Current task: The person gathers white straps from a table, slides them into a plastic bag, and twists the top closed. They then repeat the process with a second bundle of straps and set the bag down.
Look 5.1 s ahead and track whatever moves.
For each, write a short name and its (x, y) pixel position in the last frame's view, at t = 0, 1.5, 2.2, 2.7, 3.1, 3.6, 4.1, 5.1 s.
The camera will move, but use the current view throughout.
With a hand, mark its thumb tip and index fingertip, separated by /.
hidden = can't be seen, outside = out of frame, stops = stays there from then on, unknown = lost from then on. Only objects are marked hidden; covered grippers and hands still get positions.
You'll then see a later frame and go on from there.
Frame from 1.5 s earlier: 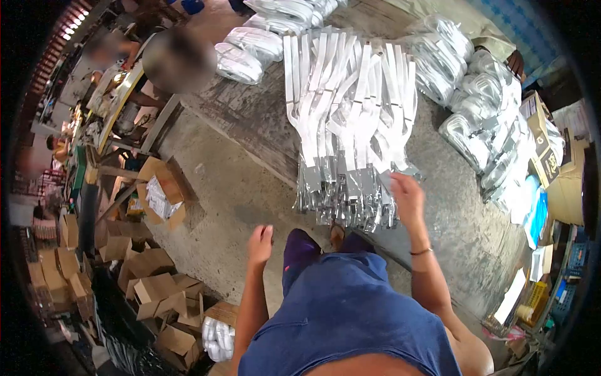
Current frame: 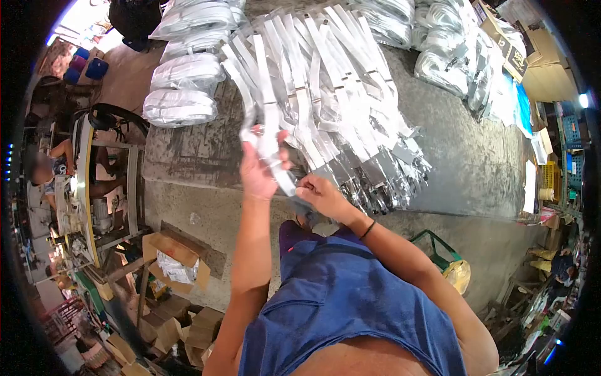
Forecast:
bundle of white straps in clear sleeves: (269, 149) (225, 228) (270, 210) (281, 167) (187, 192) (291, 163) (291, 173) (299, 150)
single white strap in clear sleeve: hidden (398, 14) (400, 81) (400, 81) (400, 81) (400, 81) (400, 81) hidden
left hand: (243, 142)/(262, 129) (197, 227)/(210, 206) (254, 195)/(271, 190) (265, 152)/(285, 146) (164, 217)/(165, 186) (282, 150)/(299, 146) (271, 159)/(298, 154) (317, 148)/(325, 134)
right hand: (299, 192)/(300, 191) (432, 53)/(432, 40) (308, 174)/(319, 148) (289, 207)/(295, 198) (329, 167)/(335, 151) (308, 212)/(307, 202) (351, 157)/(362, 136) (341, 182)/(330, 164)

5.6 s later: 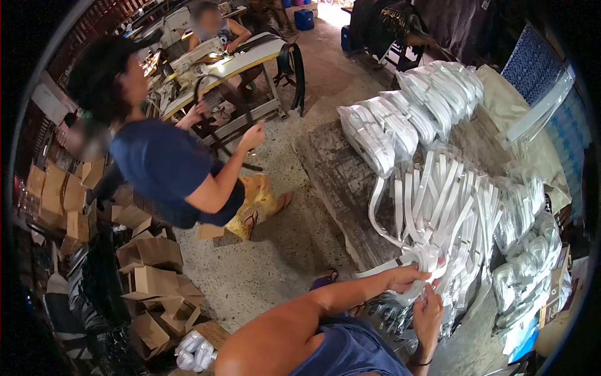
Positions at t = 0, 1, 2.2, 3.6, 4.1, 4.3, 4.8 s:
bundle of white straps in clear sleeves: (423, 260) (427, 273) (313, 364) hidden hidden hidden (188, 271)
left hand: (431, 275)/(442, 265) (432, 299)/(480, 267) outside unknown
right hand: (422, 302)/(430, 287) (425, 300)/(436, 292) (390, 298)/(403, 282) unknown

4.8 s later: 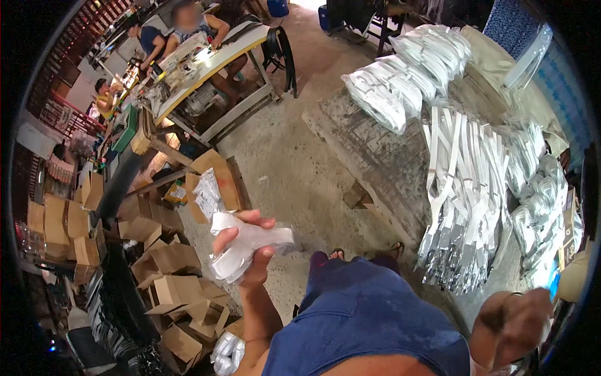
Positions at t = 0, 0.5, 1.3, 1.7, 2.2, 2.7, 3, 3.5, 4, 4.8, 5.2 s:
bundle of white straps in clear sleeves: (244, 244) (316, 213) (411, 189) (409, 194) (413, 208) (450, 231) (472, 231) (463, 198) (374, 213) (417, 213) (408, 217)
left hand: (275, 253)/(234, 226) (309, 230)/(291, 194) (388, 149)/(413, 160) (409, 167)/(410, 168) (412, 183)/(415, 184) (462, 220)/(461, 228) (473, 224)/(472, 213) (454, 240)/(468, 166) (344, 230)/(348, 189) (408, 208)/(395, 176) (389, 219)/(381, 181)
right hand: (483, 371)/(498, 344) (409, 287)/(404, 283) (456, 255)/(453, 240) (471, 241)/(471, 237) (478, 231)/(485, 225) (461, 257)/(464, 250) (472, 269)/(474, 253) (486, 241)/(493, 234) (494, 230)/(502, 221) (505, 227)/(500, 231) (486, 228)/(500, 218)

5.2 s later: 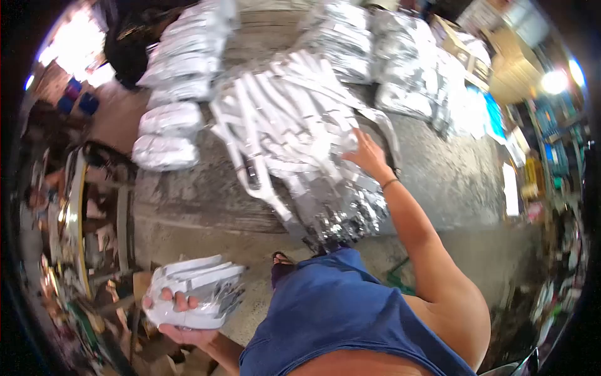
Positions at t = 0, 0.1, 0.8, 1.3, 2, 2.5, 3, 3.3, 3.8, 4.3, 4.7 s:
bundle of white straps in clear sleeves: (193, 293) (186, 298) (170, 357) (201, 354) outside outside outside outside outside outside outside
left hand: (164, 328)/(147, 300) (161, 333)/(144, 305) (179, 368)/(159, 341) (206, 357)/(193, 335) outside/(220, 372) outside outside outside outside outside outside
right hand: (346, 155)/(355, 129) (347, 155)/(355, 130) outside unknown

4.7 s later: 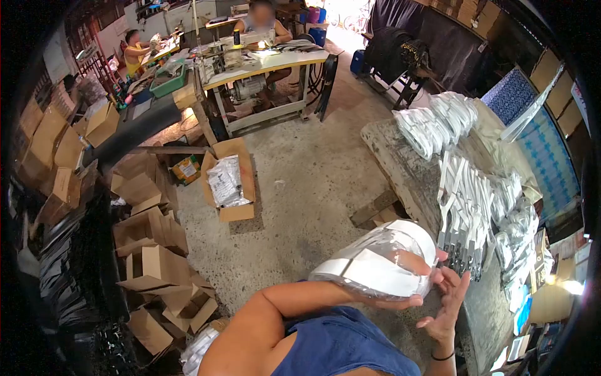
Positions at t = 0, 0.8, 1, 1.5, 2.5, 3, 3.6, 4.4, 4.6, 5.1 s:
bundle of white straps in clear sleeves: (385, 263) (397, 260) (428, 288) (473, 333) (525, 318) (533, 306) (524, 306) (511, 353) (509, 350) (536, 333)
left hand: (421, 301)/(442, 266) (427, 304)/(443, 283) (455, 325)/(465, 306) (484, 361)/(495, 341) (534, 321)/(539, 304) (551, 300)/(552, 289) (558, 298)/(559, 285) unknown
right hand: (421, 323)/(464, 268) (383, 342)/(385, 339) (425, 330)/(422, 329) (462, 372)/(493, 331) (503, 346)/(511, 326) (482, 315)/(489, 308) outside (447, 350)/(440, 342) (483, 312)/(485, 304) (513, 323)/(514, 319)

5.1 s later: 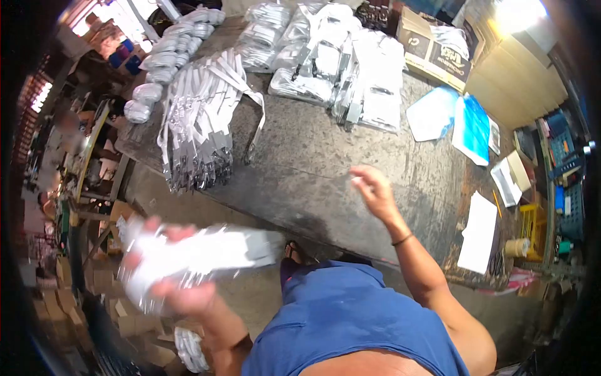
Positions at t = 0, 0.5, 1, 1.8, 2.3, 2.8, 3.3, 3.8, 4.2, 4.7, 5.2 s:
bundle of white straps in clear sleeves: (188, 261) (343, 147) (365, 133) (362, 84) (352, 139) (360, 191) (357, 191) (356, 187) stops
left hand: (157, 299)/(133, 241) (343, 130)/(372, 105) (355, 91)/(398, 92) (351, 18)/(362, 29) (368, 135)/(376, 132) (376, 196)/(376, 183) (365, 221)/(360, 219) (332, 196)/(327, 189) (347, 205)/(345, 198) (420, 161)/(419, 155) (432, 141)/(427, 124)
right hand: (353, 184)/(352, 175) (406, 147)/(406, 126) (416, 131)/(416, 116) (377, 112)/(381, 71) (395, 195)/(392, 160) (405, 230)/(399, 203) (413, 229)/(407, 203) (415, 224)/(412, 199) (428, 205)/(432, 183) (423, 135)/(426, 135) (429, 125)/(428, 129)

